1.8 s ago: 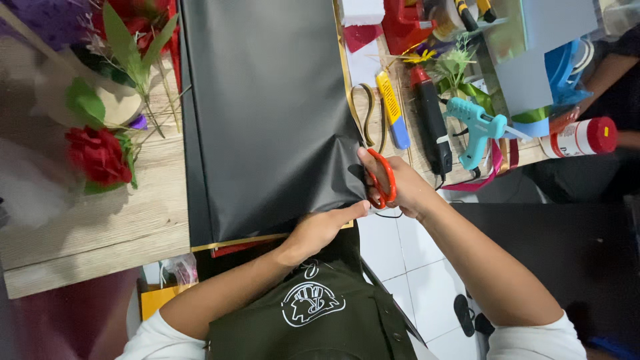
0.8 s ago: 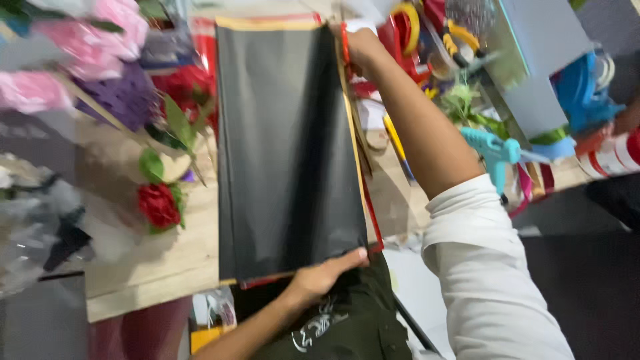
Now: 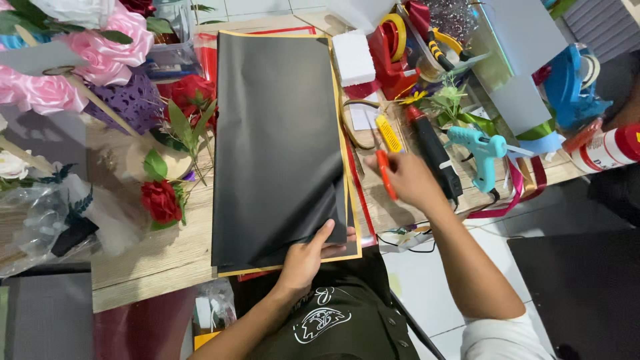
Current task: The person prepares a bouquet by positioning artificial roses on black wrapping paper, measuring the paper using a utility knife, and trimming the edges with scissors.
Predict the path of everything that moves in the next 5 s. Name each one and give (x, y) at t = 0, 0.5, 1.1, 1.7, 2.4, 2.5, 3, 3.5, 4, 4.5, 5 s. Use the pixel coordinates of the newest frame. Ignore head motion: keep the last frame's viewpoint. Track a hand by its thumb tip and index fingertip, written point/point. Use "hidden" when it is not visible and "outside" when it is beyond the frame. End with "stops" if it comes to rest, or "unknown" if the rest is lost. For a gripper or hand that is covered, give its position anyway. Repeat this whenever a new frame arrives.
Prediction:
red-handled scissors: (384, 166) (370, 172) (387, 160) stops
black gold-edged wrapping paper sheet: (280, 150) (281, 156) (284, 152) (275, 151) (271, 146) (273, 145) (284, 148) (279, 143) (288, 142) (291, 123) (285, 146)
left hand: (332, 221)/(351, 230) (338, 232)/(342, 220) (327, 257)/(333, 247) (293, 197)/(284, 165) (341, 120)/(318, 124) (345, 112)/(316, 100) (314, 88)/(315, 100) (301, 54)/(305, 59) (308, 40)/(305, 46) outside outside/(257, 3)
right hand: (364, 159)/(376, 179) (365, 177)/(382, 180) (341, 157)/(339, 161) (332, 160)/(333, 135) (346, 181)/(346, 167) (345, 185)/(342, 169) (351, 186)/(348, 168) (344, 195)/(339, 176) (345, 189)/(350, 170) (349, 184)/(355, 189) (325, 176)/(335, 148)

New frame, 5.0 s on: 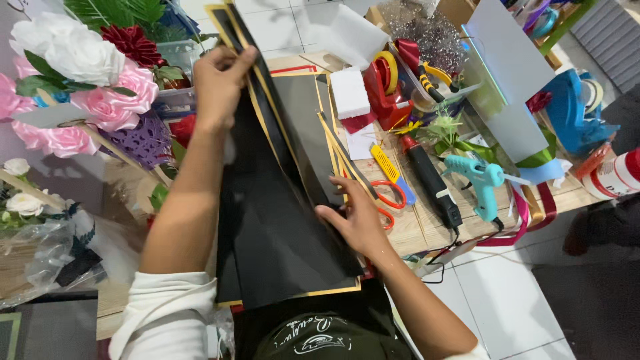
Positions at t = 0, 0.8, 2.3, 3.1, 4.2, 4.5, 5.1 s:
black gold-edged wrapping paper sheet: (280, 180) (312, 189) (274, 181) (260, 184) (257, 178) (257, 174) (274, 168)
left hand: (255, 50)/(252, 54) (232, 99)/(217, 78) (307, 212)/(298, 170) (305, 202)/(295, 170) (285, 192)/(277, 160) (309, 175)/(293, 160) (293, 109)/(293, 110)
right hand: (319, 208)/(329, 180) (386, 163)/(384, 166) (347, 176)/(350, 173) (326, 197)/(331, 183) (338, 216)/(333, 206) (337, 217)/(331, 207) (337, 226)/(334, 210)

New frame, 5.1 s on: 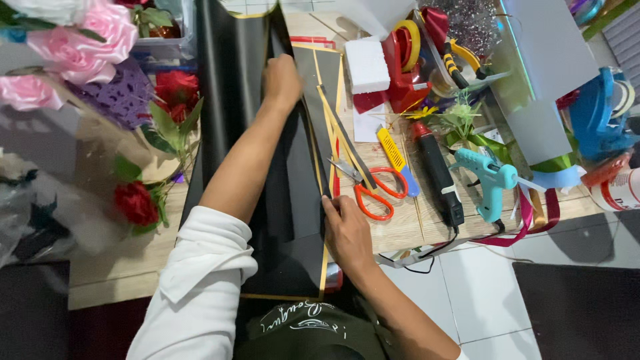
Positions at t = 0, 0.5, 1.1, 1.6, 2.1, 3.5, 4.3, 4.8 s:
left hand: (291, 74)/(291, 75) (297, 53)/(293, 59) (293, 55)/(291, 57) (292, 56)/(292, 52) (307, 98)/(293, 56) (321, 142)/(311, 103) (325, 164)/(312, 124) (327, 190)/(311, 125)
right hand: (328, 211)/(326, 194) (332, 213)/(326, 190) (335, 216)/(327, 195) (331, 216)/(328, 195) (325, 219)/(328, 196) (326, 206)/(321, 183) (327, 208)/(321, 184) (374, 177)/(375, 166)

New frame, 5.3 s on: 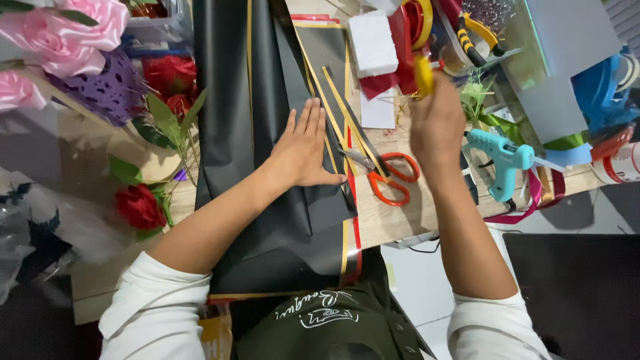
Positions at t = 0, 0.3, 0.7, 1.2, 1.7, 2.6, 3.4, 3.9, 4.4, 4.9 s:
black gold-edged wrapping paper sheet: (265, 130) (265, 131) (268, 131) (271, 127) (271, 135) (253, 149) (258, 149) stops
yellow and blue utility knife: (424, 80) (390, 174) (393, 215) (403, 227) (371, 234) (361, 239) (365, 240) stops
left hand: (345, 183)/(324, 112) (346, 182)/(324, 111) (346, 182)/(326, 112) (350, 178)/(330, 108) (360, 177)/(332, 105) (337, 189)/(334, 159) (350, 191)/(346, 178) (350, 194)/(344, 173) (350, 189)/(346, 173) (350, 188)/(337, 169)
right hand: (416, 100)/(433, 77) (385, 199)/(373, 165) (395, 229)/(384, 210) (406, 233)/(393, 234) (376, 253)/(372, 223) (365, 261)/(355, 218) (369, 261)/(360, 216) (369, 261)/(362, 221) (372, 259)/(362, 212) (371, 260)/(362, 214)

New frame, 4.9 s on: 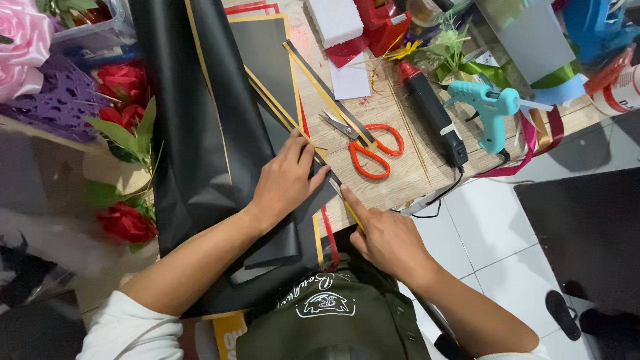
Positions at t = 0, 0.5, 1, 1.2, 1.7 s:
black gold-edged wrapping paper sheet: (225, 145) (224, 147) (223, 143) (222, 148) (215, 155)
yellow and blue utility knife: (352, 211) (351, 212) (396, 153) (372, 122) (384, 143)
left hand: (328, 166)/(311, 148) (327, 168)/(312, 149) (327, 173)/(298, 132) (323, 185)/(307, 134) (314, 209)/(303, 133)
right hand: (360, 234)/(345, 190) (359, 234)/(344, 189) (392, 172)/(402, 146) (370, 142)/(381, 123) (311, 195)/(300, 173)

